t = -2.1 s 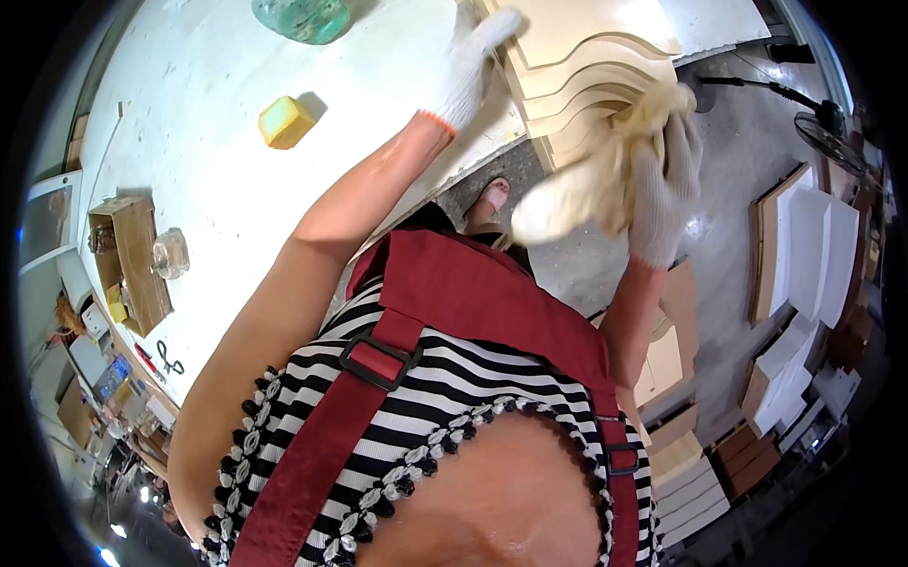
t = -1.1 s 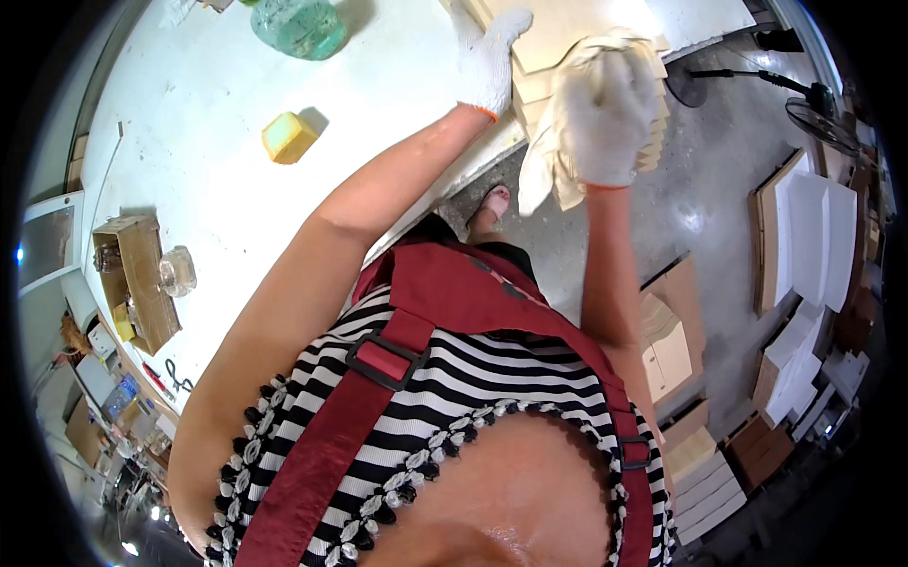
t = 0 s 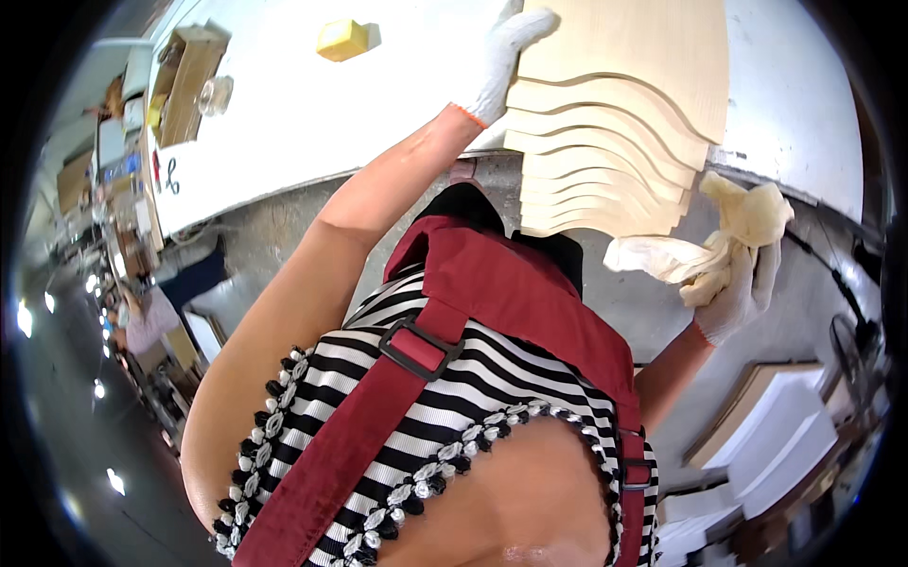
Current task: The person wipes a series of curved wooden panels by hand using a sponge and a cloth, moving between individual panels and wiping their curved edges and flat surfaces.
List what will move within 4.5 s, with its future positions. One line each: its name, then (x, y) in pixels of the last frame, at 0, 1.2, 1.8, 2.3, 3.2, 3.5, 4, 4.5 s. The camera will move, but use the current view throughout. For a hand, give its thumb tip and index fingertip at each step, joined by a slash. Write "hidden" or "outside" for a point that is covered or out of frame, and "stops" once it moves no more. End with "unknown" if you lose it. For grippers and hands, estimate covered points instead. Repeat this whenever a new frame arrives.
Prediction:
cream cloth rag: (717, 241) (696, 207) (727, 212) (757, 210) (355, 55) stops
yellow sponge: (342, 40) (342, 40) (342, 40) (342, 40) (342, 40) (380, 114) (540, 238) (612, 254)
left hand: (564, 14)/outside (559, 37)/(544, 2) (559, 35)/(539, 5) (501, 78)/(503, 57) (294, 44)/(290, 29) (336, 114)/(377, 58) (533, 207)/(557, 193) (510, 177)/(538, 164)
right hand: (735, 245)/(757, 224) (732, 156)/(733, 120) (750, 189)/(755, 165) (781, 193)/(795, 176) (345, 70)/(353, 28) (432, 175)/(419, 86) (551, 302)/(595, 184) (590, 280)/(637, 227)

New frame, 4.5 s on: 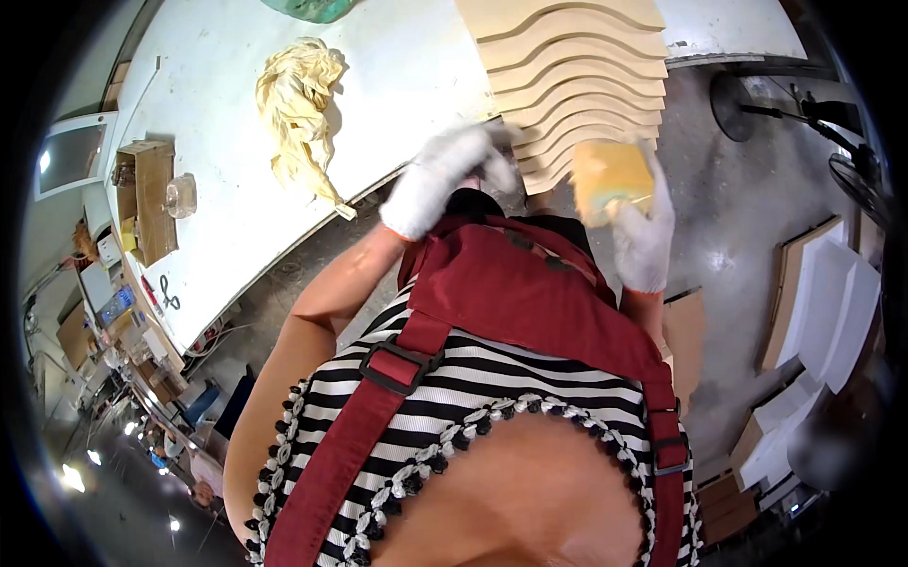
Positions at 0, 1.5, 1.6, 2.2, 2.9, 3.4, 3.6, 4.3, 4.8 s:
yellow sponge: (611, 180) (480, 146) (476, 153) (487, 149) (515, 117) (559, 92) (554, 104) (539, 94) (720, 140)
left hand: (488, 138)/(507, 123) outside outside outside outside outside outside (486, 2)/outside outside
right hand: (605, 203)/(622, 140) (499, 162)/(518, 113) (496, 170)/(522, 119) (503, 164)/(530, 112) (548, 124)/(557, 76) (573, 109)/(590, 62) (557, 121)/(582, 75) (533, 113)/(562, 61) (700, 133)/(738, 126)

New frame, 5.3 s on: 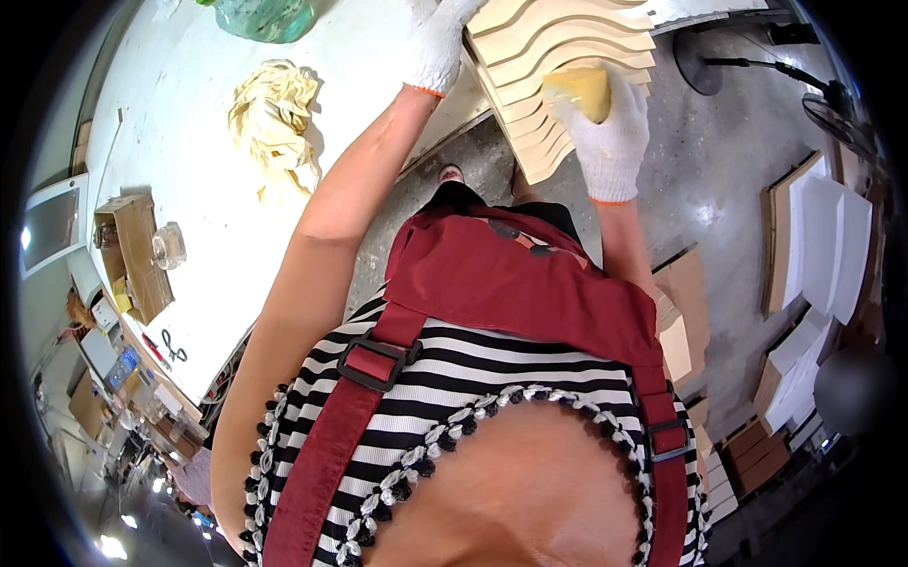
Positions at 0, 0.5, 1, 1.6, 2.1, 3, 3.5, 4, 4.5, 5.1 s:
yellow sponge: (579, 92) (607, 89) (599, 95) (602, 95) (566, 156) (609, 107) (643, 110) (660, 106) (652, 78) (643, 60)
left hand: outside outside outside outside outside (450, 20)/outside (443, 7)/outside (439, 5)/outside outside outside
right hand: (566, 99)/(604, 69) (584, 101)/(621, 67) (570, 111)/(602, 67) (579, 110)/(619, 70) (545, 171)/(579, 125) (601, 116)/(630, 82) (641, 119)/(675, 92) (650, 118)/(681, 88) (642, 85)/(683, 58) (623, 54)/(667, 39)

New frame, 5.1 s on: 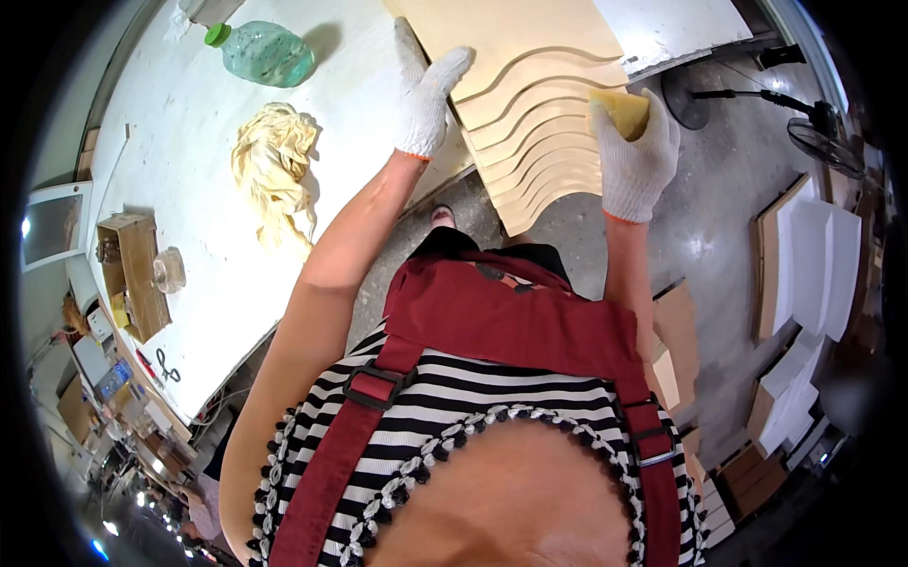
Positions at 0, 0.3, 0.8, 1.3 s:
yellow sponge: (620, 113) (578, 109) (617, 136) (568, 118)
right hand: (601, 109)/(643, 91) (561, 111)/(598, 82) (582, 153)/(612, 112) (554, 122)/(592, 88)

